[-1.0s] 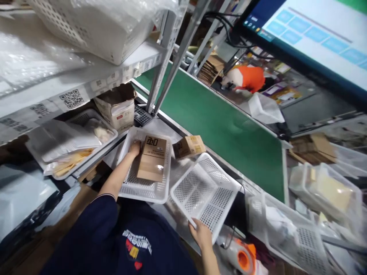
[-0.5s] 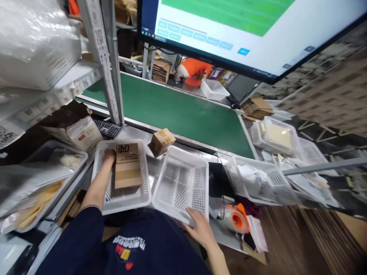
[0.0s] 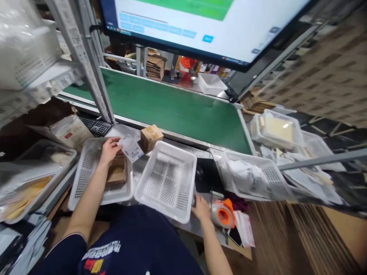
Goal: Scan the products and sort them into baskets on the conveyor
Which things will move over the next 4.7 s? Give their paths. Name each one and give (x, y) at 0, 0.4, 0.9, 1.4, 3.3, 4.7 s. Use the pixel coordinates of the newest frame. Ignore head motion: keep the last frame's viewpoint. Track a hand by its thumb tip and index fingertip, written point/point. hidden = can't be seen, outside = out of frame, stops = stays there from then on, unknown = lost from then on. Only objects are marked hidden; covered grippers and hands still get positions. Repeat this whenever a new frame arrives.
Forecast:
white paper label: (131, 148) (164, 162) (166, 166) (163, 158) hidden hidden
gray handheld barcode scanner: (195, 200) (199, 190) (190, 189) (179, 188) (194, 183) (194, 195)
small cardboard box: (151, 137) (151, 137) (151, 137) (147, 129) (170, 155) (170, 155)
brown box with black logo: (118, 164) (118, 164) (118, 164) (118, 164) (118, 164) (161, 173)
left hand: (123, 145)/(119, 140) (161, 161)/(157, 158) (161, 163)/(160, 161) (153, 136)/(146, 120) (145, 144)/(133, 137) (163, 179)/(148, 166)
right hand: (193, 206)/(195, 194) (200, 201)/(202, 192) unknown

